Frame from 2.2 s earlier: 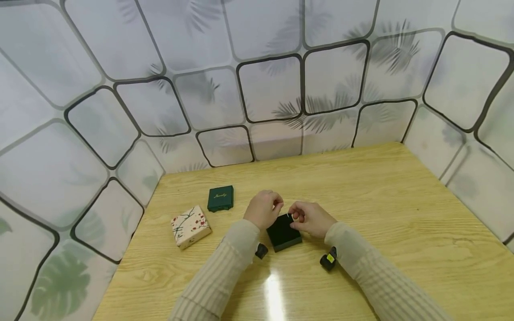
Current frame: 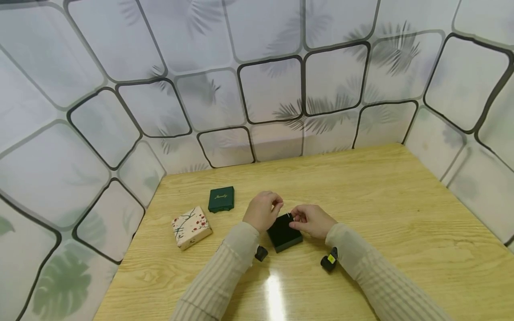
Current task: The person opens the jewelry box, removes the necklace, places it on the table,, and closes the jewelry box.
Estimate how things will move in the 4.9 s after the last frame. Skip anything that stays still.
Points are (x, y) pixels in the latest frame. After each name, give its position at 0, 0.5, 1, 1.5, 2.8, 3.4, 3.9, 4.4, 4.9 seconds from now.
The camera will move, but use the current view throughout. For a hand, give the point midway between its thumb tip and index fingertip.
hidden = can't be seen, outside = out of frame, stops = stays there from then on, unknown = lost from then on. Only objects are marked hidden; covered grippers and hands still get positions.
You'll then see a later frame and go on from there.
thin silver chain necklace: (289, 215) (289, 215) (289, 214) (290, 215) (271, 219) (270, 219) (269, 218) (267, 214) (264, 212)
left hand: (282, 204) (283, 203) (288, 203) (286, 199) (271, 199) (268, 200) (262, 201) (258, 202) (258, 199)

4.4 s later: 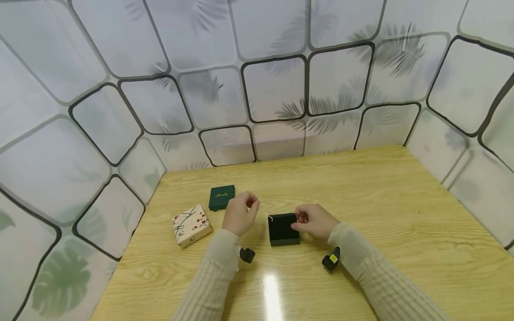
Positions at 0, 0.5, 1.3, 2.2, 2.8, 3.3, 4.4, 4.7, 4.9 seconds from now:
thin silver chain necklace: (268, 214) (266, 211) (263, 206) (258, 204) (257, 203) (256, 203) (254, 200) (252, 199) (249, 200)
left hand: (259, 201) (259, 199) (256, 194) (250, 191) (247, 189) (245, 187) (240, 183) (236, 183) (232, 183)

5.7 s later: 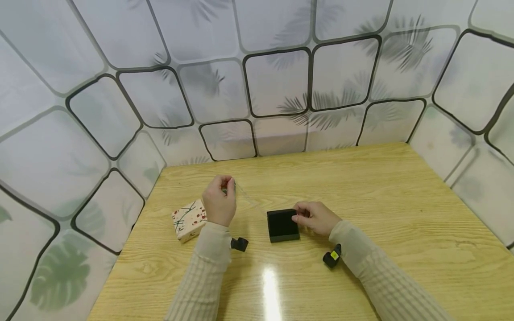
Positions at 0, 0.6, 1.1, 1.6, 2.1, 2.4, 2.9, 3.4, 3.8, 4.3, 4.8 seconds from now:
thin silver chain necklace: (248, 198) (247, 196) (237, 196) (234, 198) (242, 198) (237, 197) (237, 194) (233, 199) (235, 207) (237, 200) (239, 195)
left hand: (233, 178) (231, 176) (225, 172) (226, 173) (231, 170) (228, 168) (228, 168) (227, 176) (228, 182) (231, 178) (235, 172)

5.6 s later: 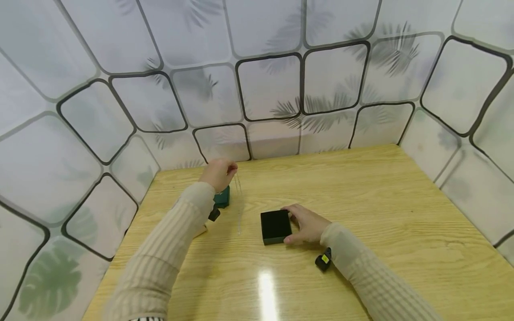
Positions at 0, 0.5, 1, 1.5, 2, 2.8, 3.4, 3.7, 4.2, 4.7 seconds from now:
left hand: (237, 170) (239, 171) (239, 172) (241, 173) (242, 177) (243, 175) (238, 175) (229, 176) (221, 183) (222, 190)

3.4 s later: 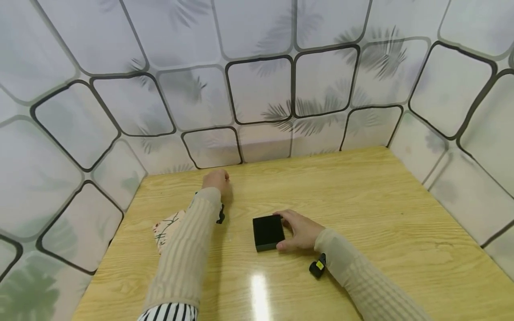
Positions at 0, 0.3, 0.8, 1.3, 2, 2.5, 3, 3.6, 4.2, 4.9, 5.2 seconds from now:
green jewelry box lid with gold lettering: (209, 204) (209, 204) (209, 204) (206, 207) (211, 206) (211, 204) (210, 201) (207, 193) (211, 199) (214, 208) (214, 208)
left hand: (229, 179) (219, 180) (211, 188) (212, 195) (212, 198) (211, 200) (209, 198) (208, 191) (212, 197) (214, 206) (215, 207)

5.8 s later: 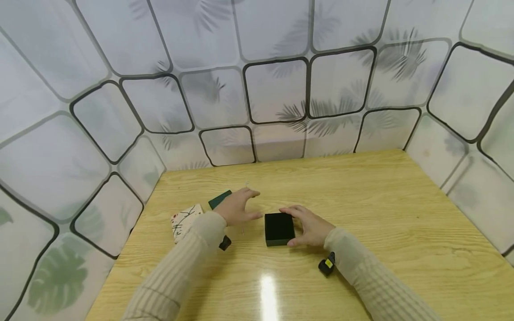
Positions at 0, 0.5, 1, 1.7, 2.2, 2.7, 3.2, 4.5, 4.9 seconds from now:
left hand: (261, 204) (273, 227) (273, 229) (271, 228) (271, 228) (270, 229) (268, 225) (226, 204) (227, 205)

